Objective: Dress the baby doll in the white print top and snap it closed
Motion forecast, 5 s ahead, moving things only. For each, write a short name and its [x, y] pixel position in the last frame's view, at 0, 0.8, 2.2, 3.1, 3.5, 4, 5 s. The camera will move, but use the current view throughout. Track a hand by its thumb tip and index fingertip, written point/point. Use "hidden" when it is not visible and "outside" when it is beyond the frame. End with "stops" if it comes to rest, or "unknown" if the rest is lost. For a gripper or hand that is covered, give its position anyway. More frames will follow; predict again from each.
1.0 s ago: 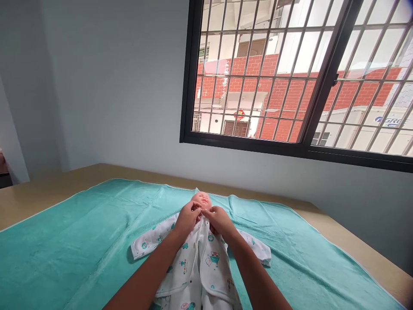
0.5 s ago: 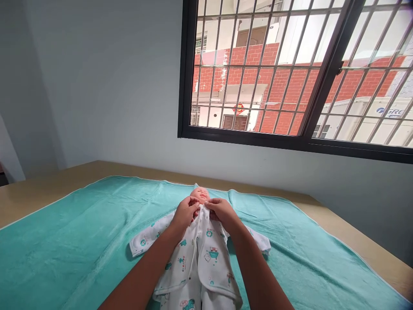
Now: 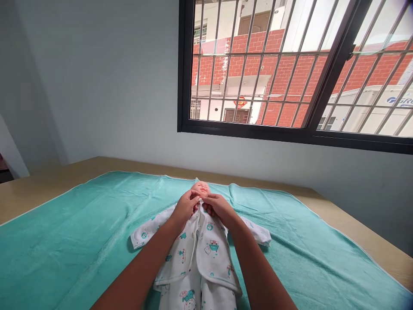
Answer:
left hand: [199, 197]/[201, 198] [202, 198]/[202, 198] [201, 199]/[201, 197] [198, 205]/[197, 195] [198, 206]/[197, 193] [202, 201]/[202, 203] [200, 210]/[196, 213]
right hand: [202, 200]/[204, 205] [202, 201]/[204, 204] [201, 208]/[203, 206] [200, 199]/[205, 205] [199, 204]/[204, 206] [201, 204]/[203, 206] [199, 204]/[210, 213]

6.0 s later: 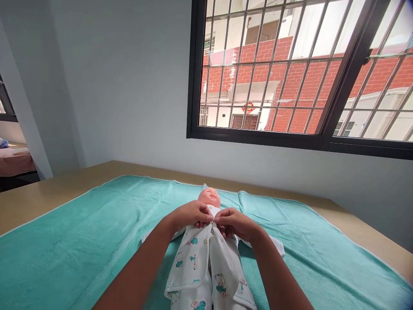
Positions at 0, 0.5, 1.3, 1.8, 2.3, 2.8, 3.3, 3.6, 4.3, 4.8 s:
white baby top with teal print: [209, 253] [210, 252] [209, 251] [209, 253] [208, 255] [210, 253] [210, 248] [210, 244] [212, 247] [212, 249]
left hand: [216, 220]/[210, 224] [215, 220]/[215, 219] [210, 228]/[216, 219] [211, 228]/[215, 220] [204, 251]/[206, 248] [211, 248]/[204, 253] [205, 243]/[199, 255] [205, 243]/[201, 255] [214, 246]/[206, 261] [214, 247]/[207, 261]
right hand: [216, 221]/[220, 229] [217, 227]/[218, 229] [214, 230]/[217, 230] [212, 222]/[218, 228] [209, 257]/[218, 258] [215, 259]/[214, 262] [207, 263]/[215, 264] [214, 255]/[220, 262] [216, 247]/[219, 260] [215, 244]/[218, 262]

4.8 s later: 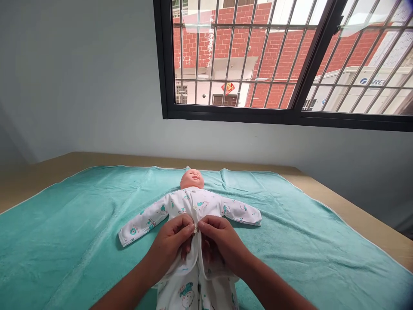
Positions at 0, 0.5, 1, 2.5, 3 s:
left hand: [197, 225]/[190, 239] [197, 223]/[193, 239] [203, 229]/[190, 240] [197, 226]/[193, 245] [180, 233]/[184, 235]
right hand: [197, 221]/[201, 237] [200, 226]/[201, 233] [194, 240]/[200, 236] [199, 229]/[201, 230] [201, 259]/[198, 266]

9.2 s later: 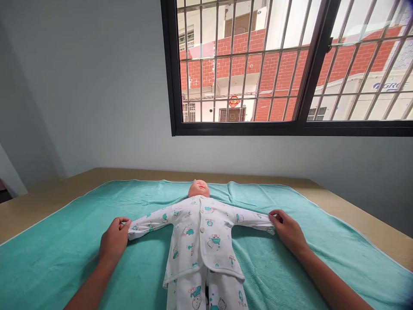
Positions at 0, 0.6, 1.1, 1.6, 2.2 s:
left hand: [129, 220]/[128, 223] [137, 225]/[136, 230] [137, 231]/[137, 224] [137, 234]/[138, 225] [128, 227]/[129, 223]
right hand: [270, 215]/[269, 216] [265, 220]/[265, 221] [267, 226]/[262, 215] [268, 229]/[263, 217] [268, 225]/[266, 221]

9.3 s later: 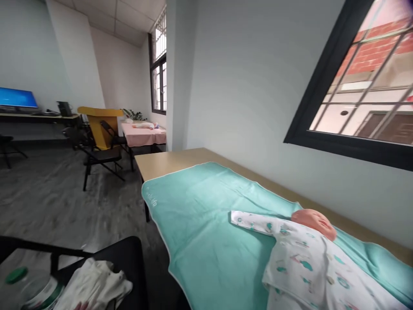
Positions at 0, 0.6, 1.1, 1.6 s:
crumpled cream baby clothes: hidden [98, 289] outside outside

